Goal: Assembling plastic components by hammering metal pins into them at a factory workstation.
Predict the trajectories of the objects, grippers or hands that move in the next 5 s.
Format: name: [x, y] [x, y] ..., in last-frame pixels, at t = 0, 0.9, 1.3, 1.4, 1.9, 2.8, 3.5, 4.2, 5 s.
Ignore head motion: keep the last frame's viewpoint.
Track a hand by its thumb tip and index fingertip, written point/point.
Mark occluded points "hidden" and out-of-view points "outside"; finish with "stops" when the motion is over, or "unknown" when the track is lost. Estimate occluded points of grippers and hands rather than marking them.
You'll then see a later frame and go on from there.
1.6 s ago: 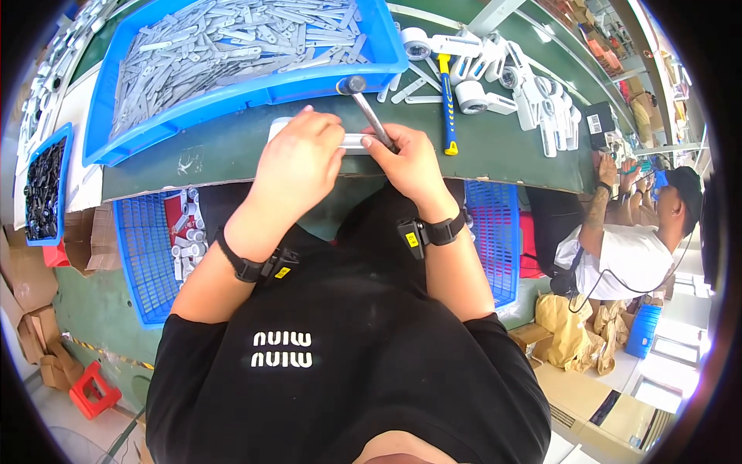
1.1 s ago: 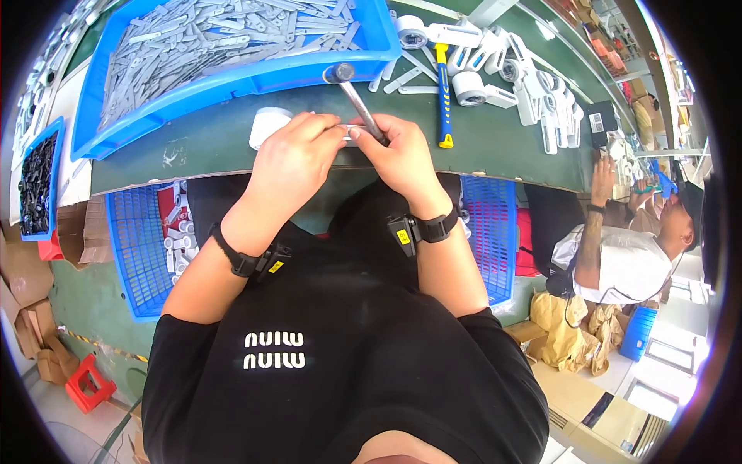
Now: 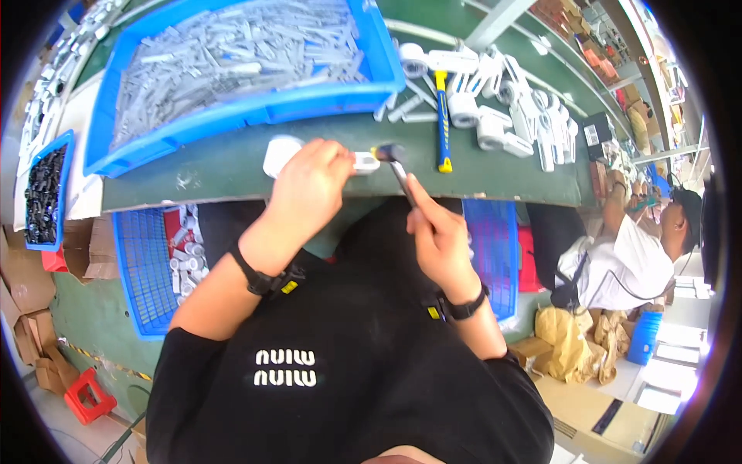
small mallet with yellow and black head: [402, 181] [404, 174] [394, 159] [416, 153] [394, 163] [392, 174] [365, 172] [355, 168] [324, 175]
white plastic handheld fan housing: [315, 160] [351, 147] [354, 149] [355, 150] [355, 151] [349, 157] [350, 155] [356, 153] [361, 145]
left hand: [349, 170]/[348, 166] [322, 167]/[325, 153] [329, 166]/[327, 157] [329, 167]/[328, 158] [328, 166]/[327, 157] [329, 171]/[319, 157] [332, 169]/[311, 143] [332, 170]/[309, 135] [329, 165]/[301, 119]
right hand: [424, 214]/[417, 173] [412, 213]/[411, 168] [403, 196]/[395, 155] [407, 195]/[406, 152] [407, 203]/[407, 156] [394, 213]/[388, 165] [387, 207]/[374, 167] [368, 211]/[353, 166] [360, 213]/[333, 171]

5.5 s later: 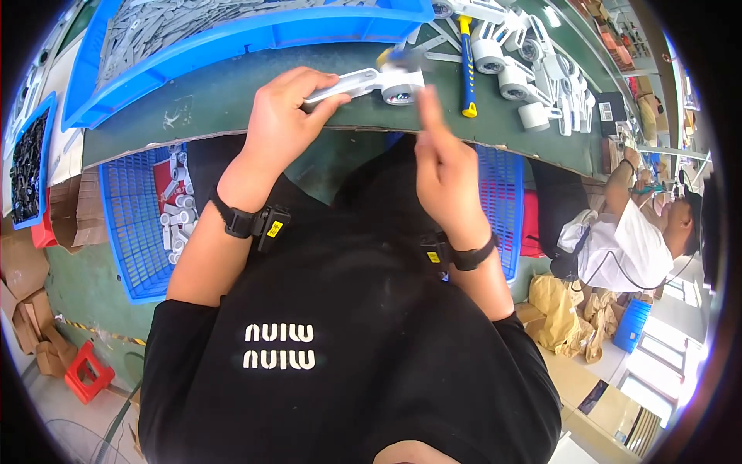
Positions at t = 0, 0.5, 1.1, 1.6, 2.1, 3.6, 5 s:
small mallet with yellow and black head: [417, 90] [450, 89] [444, 66] [446, 72] hidden [420, 47] [397, 58]
white plastic handheld fan housing: [369, 85] [369, 87] [323, 84] [325, 86] [325, 86] [330, 79] [323, 80]
left hand: [347, 96]/[334, 79] [335, 105]/[330, 70] [377, 79]/[389, 52] [166, 36]/[171, 29] [182, 22]/[188, 16] [345, 86]/[339, 33] [356, 91]/[353, 76]
right hand: [431, 138]/[435, 89] [438, 128]/[449, 82] [435, 92]/[444, 57] [429, 98]/[422, 71] unknown

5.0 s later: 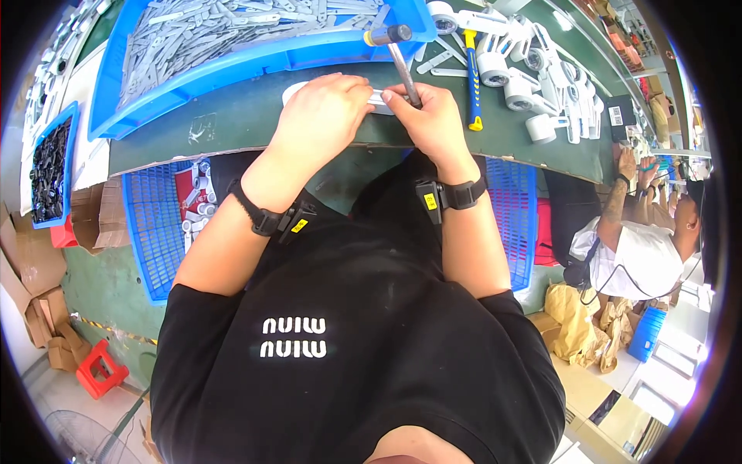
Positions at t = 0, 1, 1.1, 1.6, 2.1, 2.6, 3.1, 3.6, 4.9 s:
small mallet with yellow and black head: [405, 75] [445, 122] [439, 114] [471, 118] [456, 141] [473, 132] [439, 126] [403, 123] [445, 124]
white plastic handheld fan housing: [336, 97] [341, 100] [341, 99] [342, 99] [379, 95] [389, 105] [385, 107] [383, 106] [371, 107]
gray plastic cover strip: [366, 96] [374, 98] [376, 97] [377, 98] [371, 105] [369, 109] [367, 109] [355, 108] [354, 110]
left hand: [367, 109]/[364, 95] [367, 104]/[361, 101] [366, 104]/[362, 100] [365, 104]/[364, 95] [352, 129]/[377, 117] [347, 117]/[349, 106] [346, 118]/[345, 109] [351, 116]/[344, 104] [338, 119]/[338, 105]
right hand: [385, 95]/[389, 98] [452, 164]/[445, 119] [451, 157]/[441, 114] [458, 156]/[469, 108] [448, 177]/[455, 133] [458, 169]/[473, 121] [435, 170]/[436, 122] [426, 159]/[411, 118] [444, 164]/[454, 109]

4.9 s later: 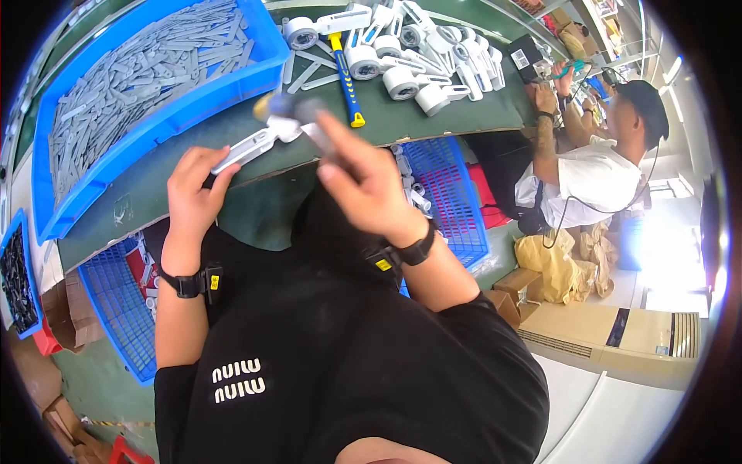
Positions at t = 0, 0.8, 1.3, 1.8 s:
small mallet with yellow and black head: [315, 135] [471, 94] [428, 96] [307, 105]
white plastic handheld fan housing: [260, 142] [160, 329] hidden hidden
gray plastic cover strip: [241, 151] [162, 338] hidden hidden
white plastic handheld fan housing: [442, 97] [442, 97] [379, 101] [246, 151]
left hand: [230, 164]/[226, 152] [155, 338]/[159, 340] [119, 310]/[124, 307] [72, 153]/[78, 143]
right hand: [327, 172]/[319, 117] [465, 109]/[468, 94] [412, 113]/[415, 91] [296, 145]/[301, 129]

